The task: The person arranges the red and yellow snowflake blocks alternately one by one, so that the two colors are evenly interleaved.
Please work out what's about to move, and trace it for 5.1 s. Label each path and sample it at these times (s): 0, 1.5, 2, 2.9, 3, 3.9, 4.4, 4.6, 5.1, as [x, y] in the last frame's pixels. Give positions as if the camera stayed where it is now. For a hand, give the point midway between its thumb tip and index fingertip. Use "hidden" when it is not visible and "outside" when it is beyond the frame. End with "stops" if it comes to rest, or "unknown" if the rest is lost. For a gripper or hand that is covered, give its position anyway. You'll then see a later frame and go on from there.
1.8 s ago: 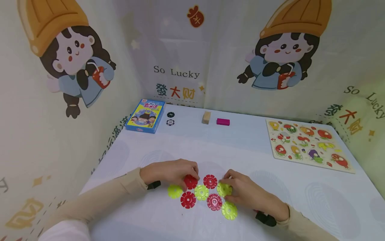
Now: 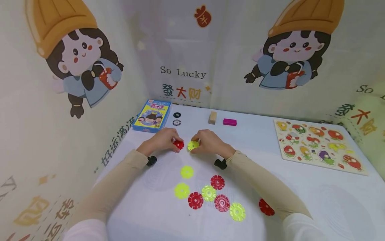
red snowflake block: [217, 182] [220, 182] [219, 176] [203, 148] stops
yellow snowflake block: [187, 172] [187, 172] [187, 172] [187, 172] [187, 172] [188, 176] [193, 178] [193, 179] [198, 176]
left hand: [181, 147] [193, 149] [193, 149] [193, 149] [193, 150] [201, 151] stops
right hand: [190, 148] [217, 189] [214, 181] [199, 150] [199, 150] [185, 181] [190, 184] [189, 185] [195, 182]

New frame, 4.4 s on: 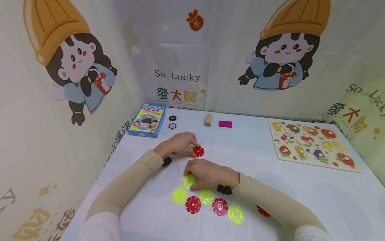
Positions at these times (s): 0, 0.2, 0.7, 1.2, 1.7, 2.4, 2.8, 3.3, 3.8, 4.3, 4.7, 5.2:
yellow snowflake block: [189, 181] [189, 182] [195, 178] [212, 153] [210, 153] [213, 153] stops
red snowflake block: [193, 205] [193, 205] [193, 205] [193, 205] [193, 205] [193, 202] [193, 201] [191, 205] [194, 204] [209, 182] [221, 153] [223, 154]
left hand: [198, 153] [198, 153] [198, 153] [198, 153] [198, 154] [211, 155] stops
right hand: [186, 186] [186, 188] [192, 185] [210, 156] [205, 159] [191, 206] [194, 206] [189, 209] [192, 208] [206, 188] [218, 157] [221, 158]

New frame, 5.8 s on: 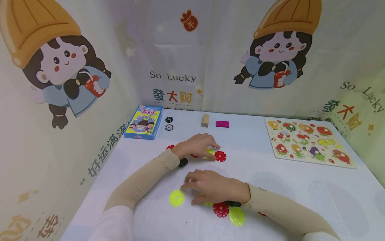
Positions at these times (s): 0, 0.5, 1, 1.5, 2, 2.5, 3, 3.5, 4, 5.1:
yellow snowflake block: [177, 198] [183, 200] [188, 199] [191, 200] [229, 158] [232, 157] stops
red snowflake block: [221, 210] [221, 210] [221, 210] [221, 210] [221, 210] [221, 210] [221, 210] [221, 210] [221, 206] [227, 203]
right hand: [187, 198] [182, 204] [187, 204] [187, 207] [225, 163] [230, 160] [230, 161] [220, 194] [220, 211] [221, 209]

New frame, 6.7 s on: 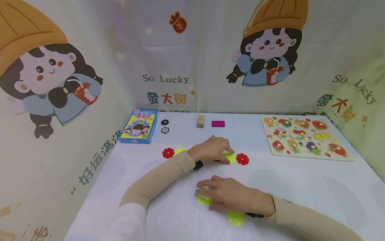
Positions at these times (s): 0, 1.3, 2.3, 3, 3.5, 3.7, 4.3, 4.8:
yellow snowflake block: [205, 198] [217, 206] [256, 159] stops
red snowflake block: [261, 205] [261, 205] [261, 205] [261, 205] [261, 205] [262, 203] [266, 201] [273, 163]
yellow snowflake block: [236, 217] [236, 217] [236, 217] [236, 217] [238, 205] stops
left hand: [233, 160] [245, 162] [245, 162] [249, 162] [258, 166] stops
right hand: [205, 204] [216, 213] [254, 163] [240, 198] [242, 206] [255, 208] [262, 208] [271, 168]

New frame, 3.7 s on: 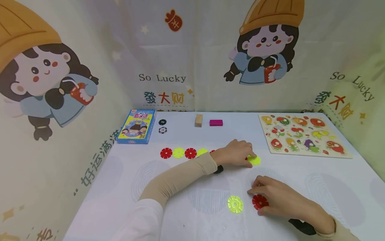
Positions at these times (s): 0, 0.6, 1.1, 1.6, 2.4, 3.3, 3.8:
red snowflake block: [260, 202] [264, 200] [271, 162] [266, 160] stops
yellow snowflake block: [235, 204] [235, 204] [235, 204] [235, 204] [237, 202] [266, 170] [280, 163]
right hand: [253, 206] [260, 207] [269, 167] [266, 163] [235, 211] [264, 176] [279, 167]

